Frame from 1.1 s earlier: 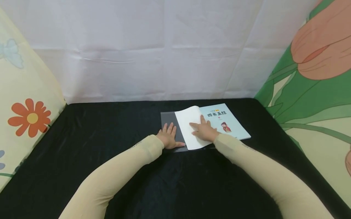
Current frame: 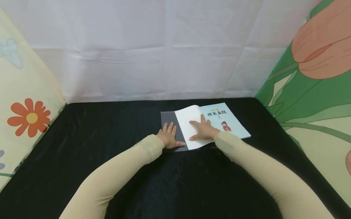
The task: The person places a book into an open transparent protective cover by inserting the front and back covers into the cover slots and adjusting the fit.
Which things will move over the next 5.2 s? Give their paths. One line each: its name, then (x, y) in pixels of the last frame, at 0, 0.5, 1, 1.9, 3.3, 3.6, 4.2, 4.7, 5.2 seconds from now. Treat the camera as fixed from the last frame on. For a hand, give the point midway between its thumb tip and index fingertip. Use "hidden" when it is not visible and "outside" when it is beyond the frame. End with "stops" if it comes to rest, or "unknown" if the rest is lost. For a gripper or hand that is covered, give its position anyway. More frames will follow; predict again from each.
right hand: (197, 130) (197, 132) (197, 132) (205, 123) (205, 124) (205, 125) (207, 129) unknown

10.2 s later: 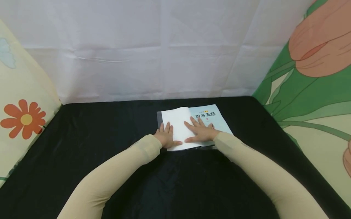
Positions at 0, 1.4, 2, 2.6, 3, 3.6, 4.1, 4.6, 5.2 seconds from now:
transparent book cover: (160, 119) (159, 118) (203, 147) hidden hidden (204, 148) (203, 148) (202, 148) hidden

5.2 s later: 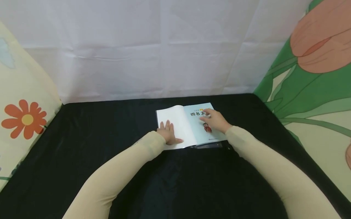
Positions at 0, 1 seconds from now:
right hand: (208, 114) (217, 105)

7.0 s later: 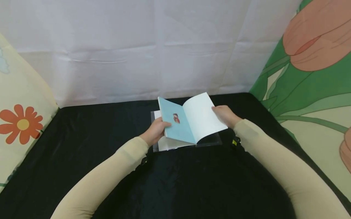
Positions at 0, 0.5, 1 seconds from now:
left hand: (178, 119) (175, 120) (170, 123)
right hand: (220, 108) (221, 116) (219, 118)

